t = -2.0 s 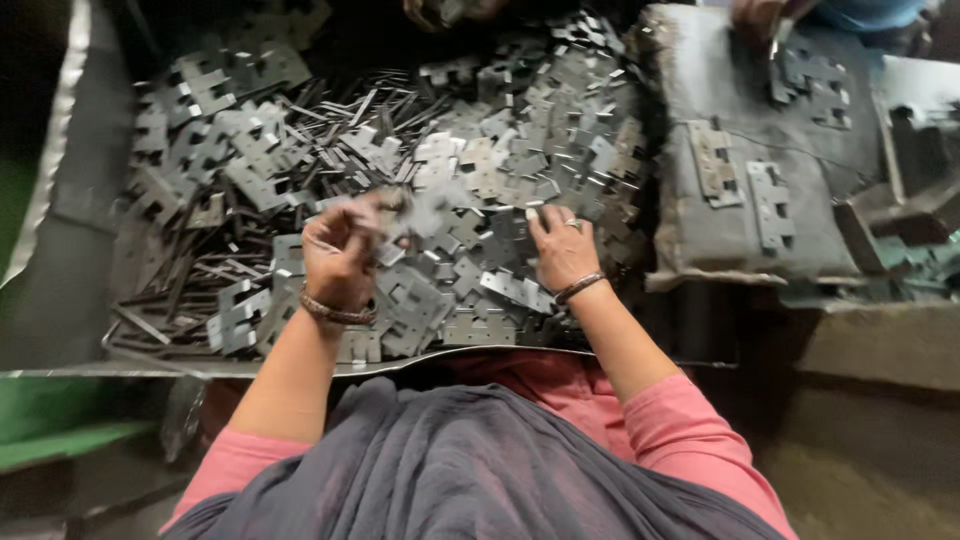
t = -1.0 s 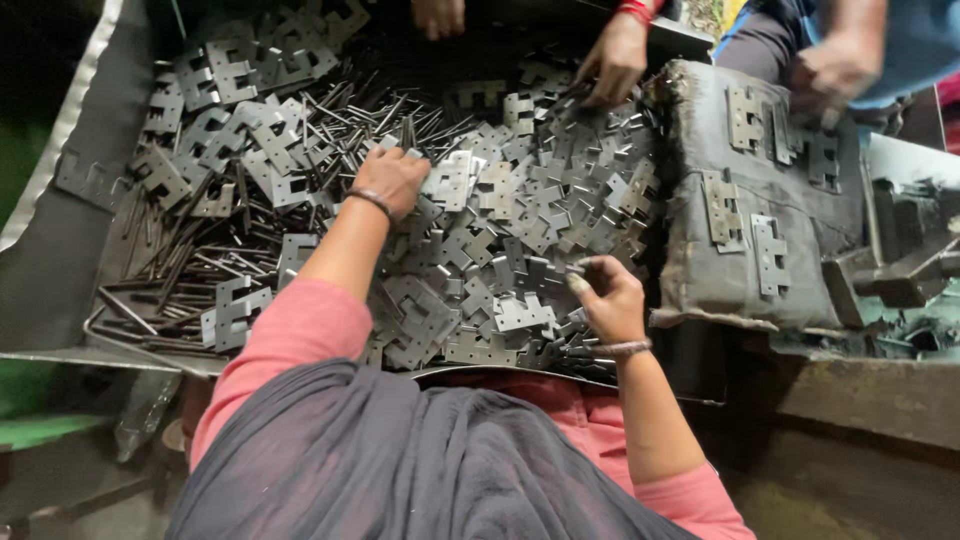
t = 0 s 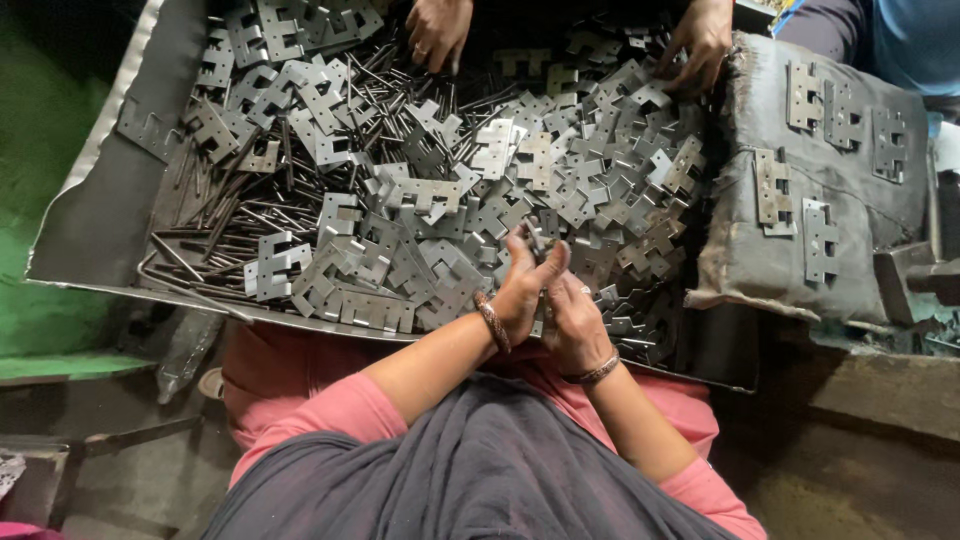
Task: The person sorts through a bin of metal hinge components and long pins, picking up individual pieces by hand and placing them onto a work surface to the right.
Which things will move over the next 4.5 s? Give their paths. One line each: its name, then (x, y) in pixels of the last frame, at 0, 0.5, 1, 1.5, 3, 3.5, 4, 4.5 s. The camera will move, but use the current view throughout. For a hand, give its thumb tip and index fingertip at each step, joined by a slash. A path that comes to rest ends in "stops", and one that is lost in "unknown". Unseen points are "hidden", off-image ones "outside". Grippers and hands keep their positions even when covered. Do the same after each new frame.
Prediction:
notched steel hinge leaf: (534, 247) (603, 252) (851, 190) (857, 229) stops
notched steel hinge leaf: (543, 255) (625, 260) (853, 192) (849, 206) (849, 206) hidden hidden hidden
notched steel hinge leaf: hidden hidden hidden (352, 149) (475, 273) (870, 194) (808, 201) (808, 201)
notched steel hinge leaf: hidden hidden hidden (547, 270) (508, 255) (827, 202) hidden hidden
notched steel hinge leaf: hidden hidden hidden hidden hidden (369, 258) (285, 211) (309, 205)
left hand: (553, 246)/(530, 231) (439, 227)/(424, 196) (404, 200)/(408, 200) (396, 185)/(390, 141) (505, 272)/(507, 251) (375, 261)/(374, 241) (228, 174)/(277, 163) (334, 210)/(318, 204)
right hand: (552, 304)/(550, 259) (593, 276)/(588, 234) (826, 219)/(846, 195) (553, 299)/(545, 255) (523, 304)/(514, 260) (815, 231)/(846, 196) (691, 211)/(685, 185) (561, 252)/(561, 221)

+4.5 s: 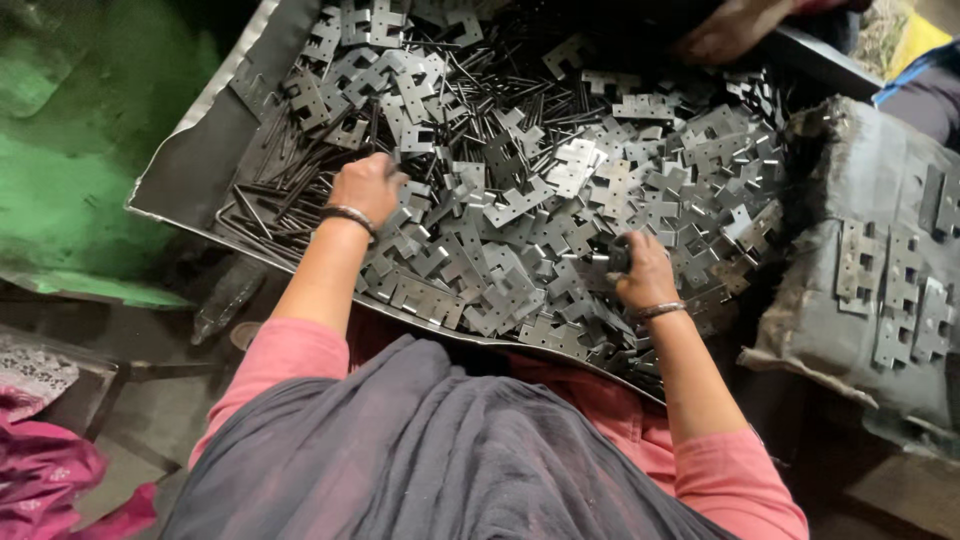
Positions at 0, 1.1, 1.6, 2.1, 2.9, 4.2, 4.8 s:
notched steel hinge leaf: (384, 168) (368, 180) (534, 311) (637, 302) (642, 300) hidden hidden
notched steel hinge leaf: (612, 262) (611, 282) (540, 315) (643, 307) (647, 306) hidden hidden
notched steel hinge leaf: hidden hidden hidden hidden hidden (505, 153) (608, 273)
notched steel hinge leaf: hidden hidden hidden hidden hidden (631, 251) (549, 293)
left hand: (407, 178)/(392, 168) (379, 155)/(380, 155) (533, 260)/(566, 292) (487, 207)/(487, 194) (502, 199)/(492, 156) (464, 161)/(470, 149) (535, 250)/(563, 275)
right hand: (613, 270)/(621, 239) (629, 275)/(623, 259) (538, 346)/(540, 297) (657, 328)/(647, 288) (662, 328)/(651, 297) (655, 271)/(641, 243) (543, 325)/(542, 282)

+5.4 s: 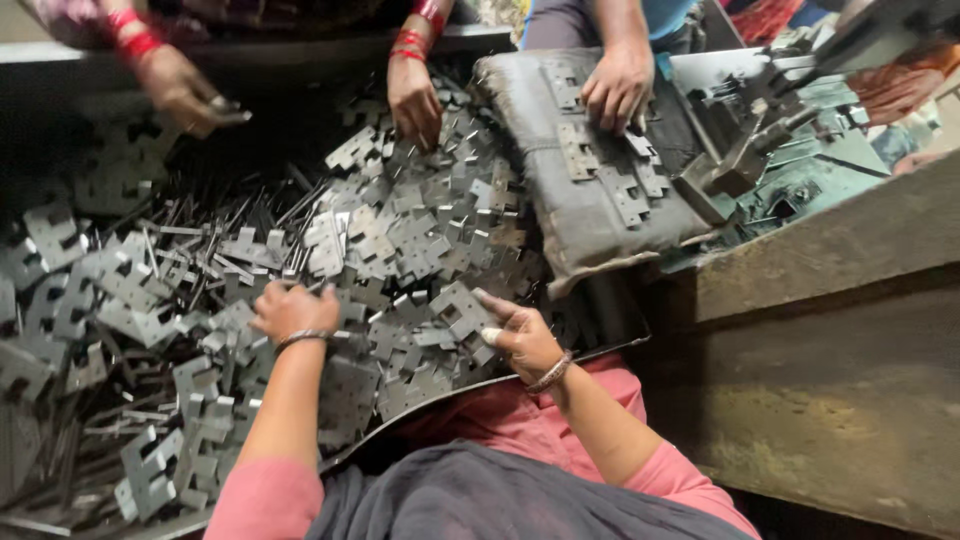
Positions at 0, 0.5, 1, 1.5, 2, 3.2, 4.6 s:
notched steel hinge leaf: (463, 320) (623, 138) (509, 202) (509, 202) (509, 202) hidden hidden
notched steel hinge leaf: (473, 318) (624, 143) hidden hidden hidden hidden hidden
notched steel hinge leaf: hidden (178, 364) (241, 284) (249, 270) (367, 344) hidden hidden
notched steel hinge leaf: hidden hidden hidden (351, 267) (383, 342) hidden hidden
notched steel hinge leaf: hidden hidden hidden hidden hidden (78, 346) (372, 378)
left hand: (333, 290)/(304, 294) (194, 374)/(193, 357) (282, 282)/(264, 277) (248, 268)/(238, 257) (335, 329)/(361, 318) (52, 319)/(87, 303) (393, 342)/(413, 326)
right hand: (485, 334)/(473, 292) (621, 162)/(620, 131) (401, 280)/(368, 258) (366, 314)/(361, 283) (394, 351)/(387, 321) (537, 192)/(530, 155) (430, 375)/(406, 377)

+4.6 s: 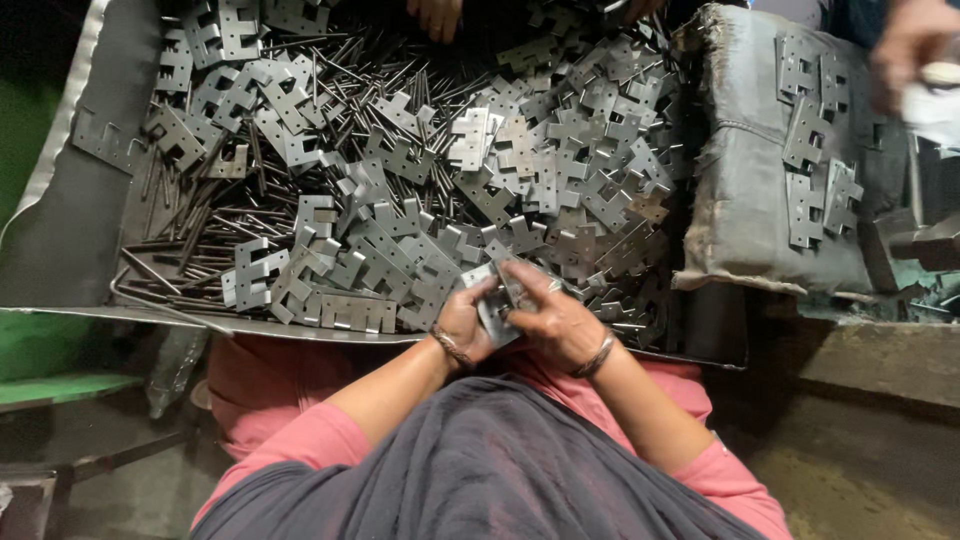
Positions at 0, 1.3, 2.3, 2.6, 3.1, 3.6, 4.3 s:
notched steel hinge leaf: (489, 303) (788, 152) (743, 166) (743, 166) hidden hidden hidden
notched steel hinge leaf: (510, 280) (780, 156) hidden hidden hidden hidden hidden
notched steel hinge leaf: hidden hidden (360, 192) (356, 182) (438, 266) (755, 169) (769, 172)
notched steel hinge leaf: hidden hidden (486, 204) (567, 231) (446, 264) (738, 178) hidden
notched steel hinge leaf: hidden hidden hidden hidden hidden (425, 305) (337, 182)
left hand: (496, 279)/(517, 271) (278, 173)/(312, 178) (390, 214)/(388, 214) (381, 187)/(382, 183) (422, 228)/(450, 236) (420, 305)/(424, 277) (306, 144)/(323, 119)
right hand: (526, 322)/(505, 316) (748, 184)/(769, 140) (496, 206)/(495, 188) (578, 208)/(557, 195) (459, 278)/(449, 227) (737, 199)/(755, 165) (465, 258)/(449, 226)

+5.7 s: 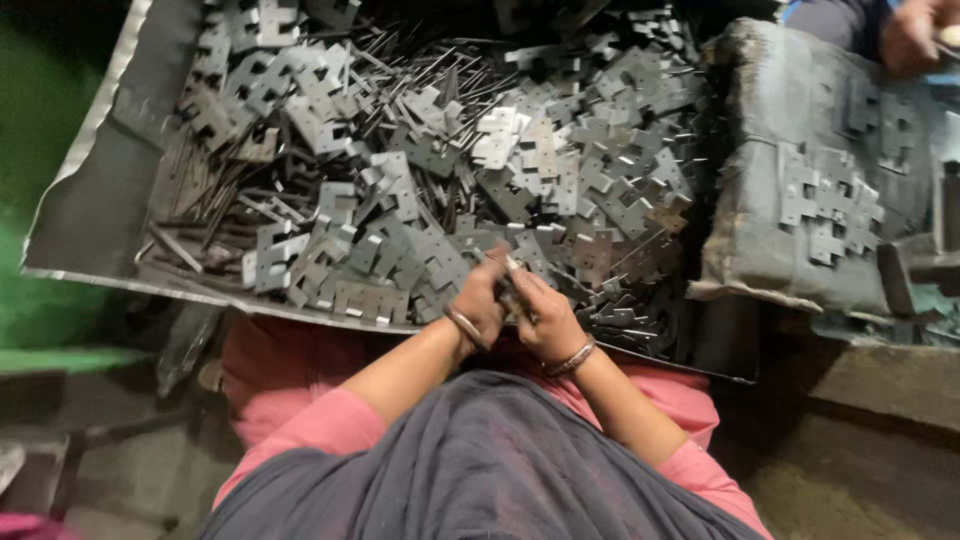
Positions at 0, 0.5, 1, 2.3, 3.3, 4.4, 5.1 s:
notched steel hinge leaf: (506, 285) (834, 137) hidden hidden hidden hidden hidden
notched steel hinge leaf: (514, 289) (839, 139) hidden hidden hidden hidden hidden
notched steel hinge leaf: hidden hidden hidden (444, 188) (831, 148) hidden hidden
notched steel hinge leaf: hidden hidden hidden (575, 252) (837, 149) hidden hidden
notched steel hinge leaf: hidden hidden hidden hidden (461, 294) (398, 202) (421, 231)
notched steel hinge leaf: hidden hidden hidden hidden hidden (529, 244) (546, 260)
left hand: (485, 245)/(512, 247) (430, 285)/(411, 253) (451, 283)/(426, 234) (443, 201)/(438, 184) (464, 306)/(443, 265) (426, 200)/(432, 181) (438, 238)/(444, 236)
right hand: (515, 298)/(513, 269) (817, 162)/(840, 129) (564, 178)/(555, 148) (590, 269)/(596, 235) (809, 184)/(834, 147) (534, 282)/(519, 244) (571, 262)/(570, 242)

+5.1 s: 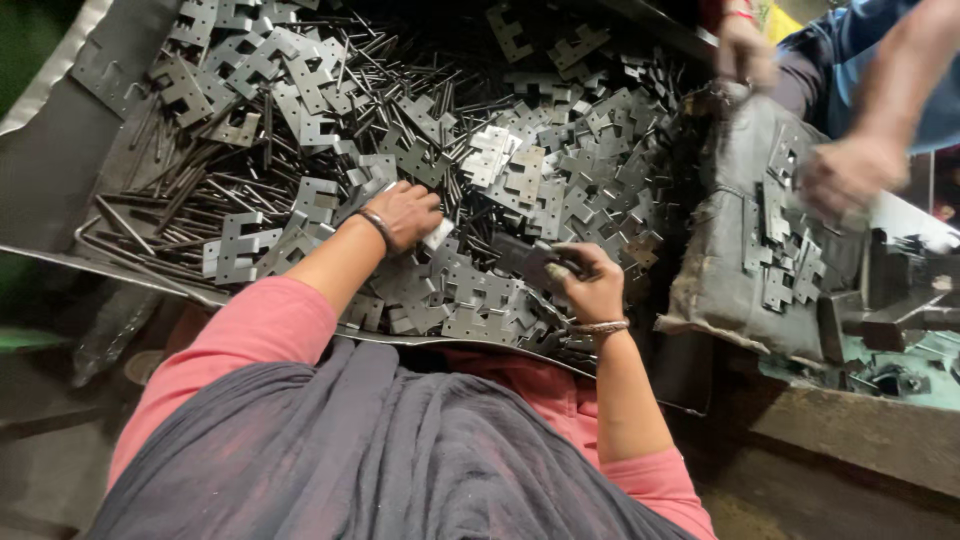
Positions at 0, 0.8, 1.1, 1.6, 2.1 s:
notched steel hinge leaf: (405, 214) (460, 280) (484, 289) (534, 273) (813, 252)
notched steel hinge leaf: (528, 262) (550, 272) (494, 292) (540, 277) (818, 255)
left hand: (422, 225)/(427, 224) (468, 252)/(489, 243) (456, 248)/(503, 251) (439, 240)/(422, 215) (354, 204)/(341, 185)
right hand: (552, 269)/(554, 248) (572, 265)/(576, 253) (499, 312)/(501, 286) (550, 298)/(539, 250) (798, 250)/(819, 230)

